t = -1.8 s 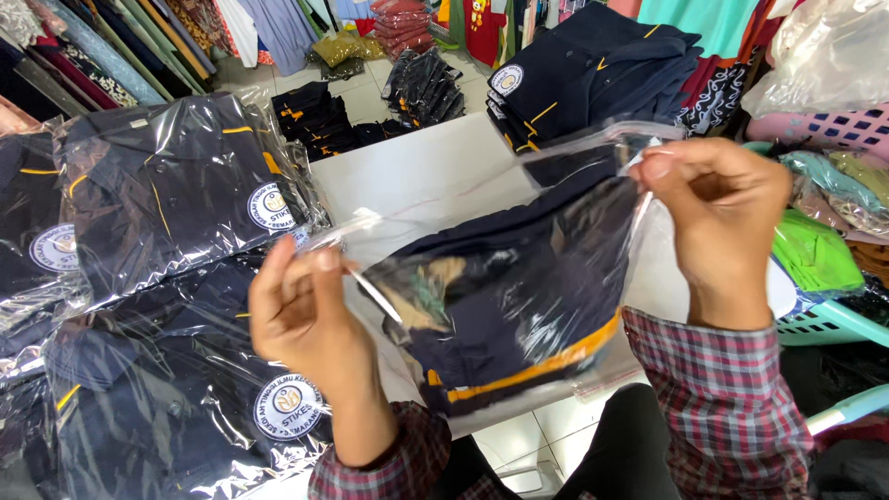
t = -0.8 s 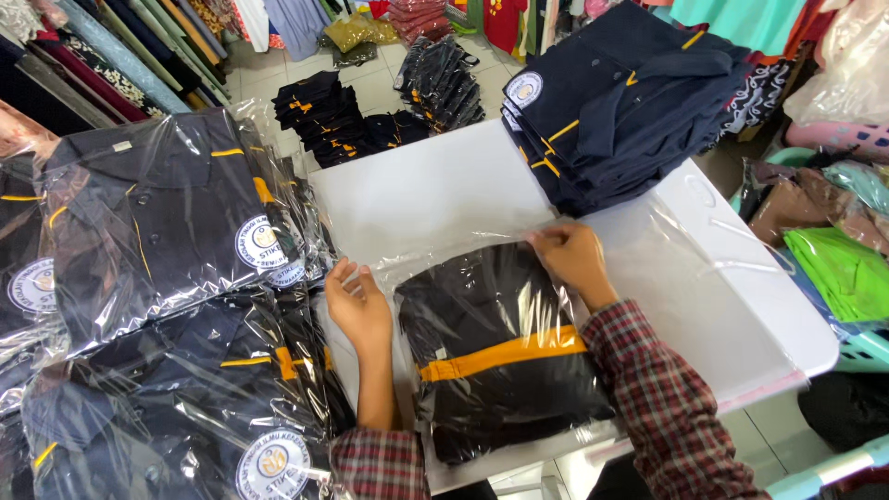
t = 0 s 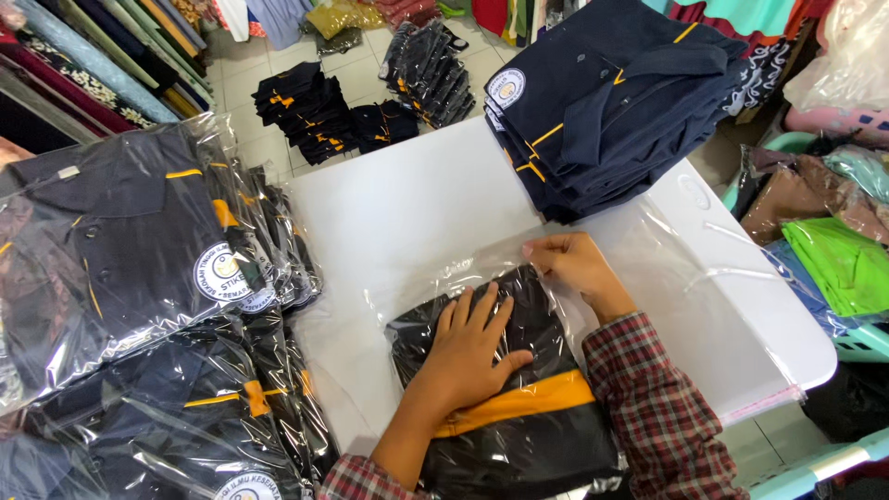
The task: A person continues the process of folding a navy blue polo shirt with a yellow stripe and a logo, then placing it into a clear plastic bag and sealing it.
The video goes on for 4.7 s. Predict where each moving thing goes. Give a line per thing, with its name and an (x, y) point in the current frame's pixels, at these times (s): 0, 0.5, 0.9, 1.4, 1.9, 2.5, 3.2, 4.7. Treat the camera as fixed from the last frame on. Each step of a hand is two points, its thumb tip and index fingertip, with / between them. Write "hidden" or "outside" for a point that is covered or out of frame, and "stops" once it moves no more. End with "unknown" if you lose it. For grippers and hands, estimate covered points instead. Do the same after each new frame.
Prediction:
left hand: (532, 352)/(507, 300) (525, 254)/(524, 252) (522, 253)/(523, 239) (531, 249)/(532, 247) (495, 228)/(496, 231) (467, 253)/(471, 256) (421, 282)/(420, 278) (356, 344)/(353, 366)
right hand: (525, 251)/(526, 246) (535, 252)/(531, 251) (534, 251)/(528, 254) (537, 253)/(529, 256) (540, 250)/(532, 252) (538, 249)/(532, 252) (541, 249)/(535, 249) (546, 245)/(541, 246)

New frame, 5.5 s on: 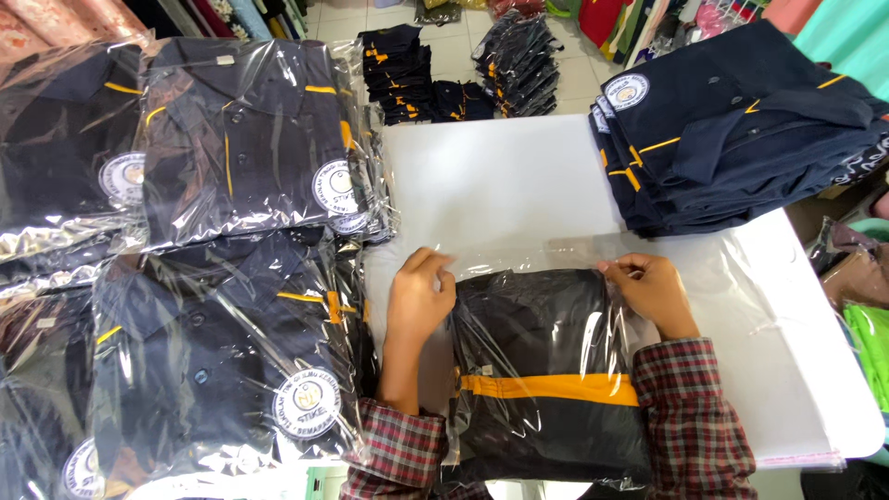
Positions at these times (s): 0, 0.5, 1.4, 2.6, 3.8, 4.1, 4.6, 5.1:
left hand: (440, 274)/(451, 269) (422, 270)/(421, 265) (436, 270)/(445, 270) (440, 255)/(448, 268) (444, 265)/(441, 266) (447, 285)/(441, 288) (516, 307)/(499, 277) (517, 322)/(503, 281)
right hand: (600, 269)/(606, 273) (600, 273)/(603, 274) (613, 268)/(613, 260) (617, 239)/(612, 258) (628, 257)/(626, 250) (617, 279)/(622, 267) (573, 316)/(574, 277) (543, 339)/(541, 292)

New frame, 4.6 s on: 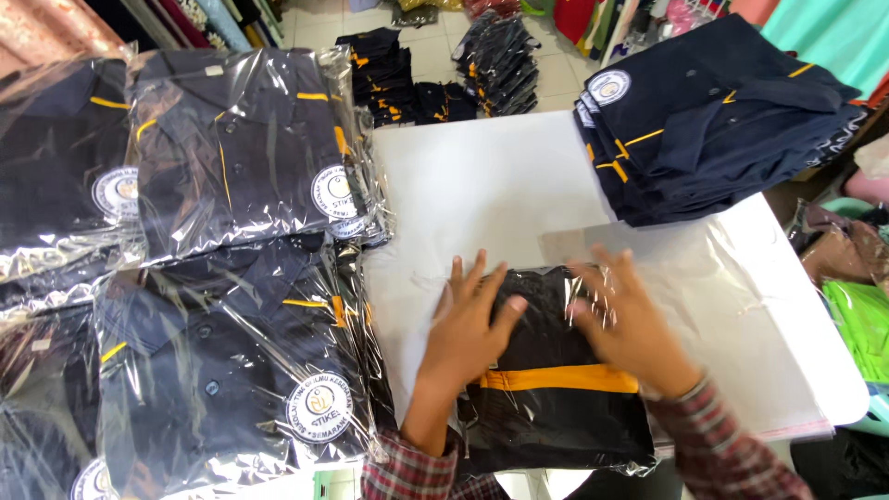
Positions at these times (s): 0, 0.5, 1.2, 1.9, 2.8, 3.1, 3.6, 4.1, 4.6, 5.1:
navy polo shirt with yellow stripe in a clear plastic bag: (549, 367) (538, 363) (543, 353) (543, 352) (535, 338) (526, 338) (527, 337) (529, 333) (528, 336) (494, 294)
left hand: (519, 296)/(500, 268) (520, 311)/(502, 273) (528, 313)/(505, 270) (498, 347)/(459, 327) (505, 332)/(496, 295) (522, 339)/(503, 289) (520, 340)/(501, 291) (519, 339)/(489, 286) (506, 341)/(454, 289) (491, 332)/(469, 298)
right hand: (573, 303)/(571, 265) (545, 327)/(540, 281) (548, 318)/(551, 278) (599, 349)/(616, 336) (587, 345)/(579, 317) (537, 357)/(537, 306) (536, 358)/(535, 308) (535, 357)/(535, 308) (571, 372)/(583, 319) (504, 386)/(504, 313)

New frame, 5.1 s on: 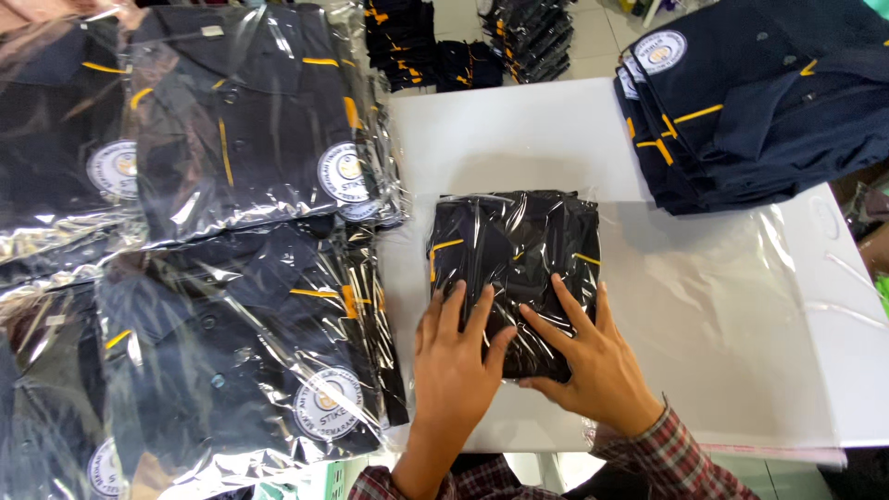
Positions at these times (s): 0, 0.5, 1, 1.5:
navy polo shirt with yellow stripe in a clear plastic bag: (514, 289) (456, 305) (453, 302) (468, 307)
left hand: (509, 331)/(486, 293) (503, 326)/(472, 283) (489, 309)/(466, 267) (501, 344)/(477, 302)
right hand: (521, 385)/(523, 310) (478, 395)/(469, 339) (474, 400)/(470, 336) (505, 397)/(503, 329)

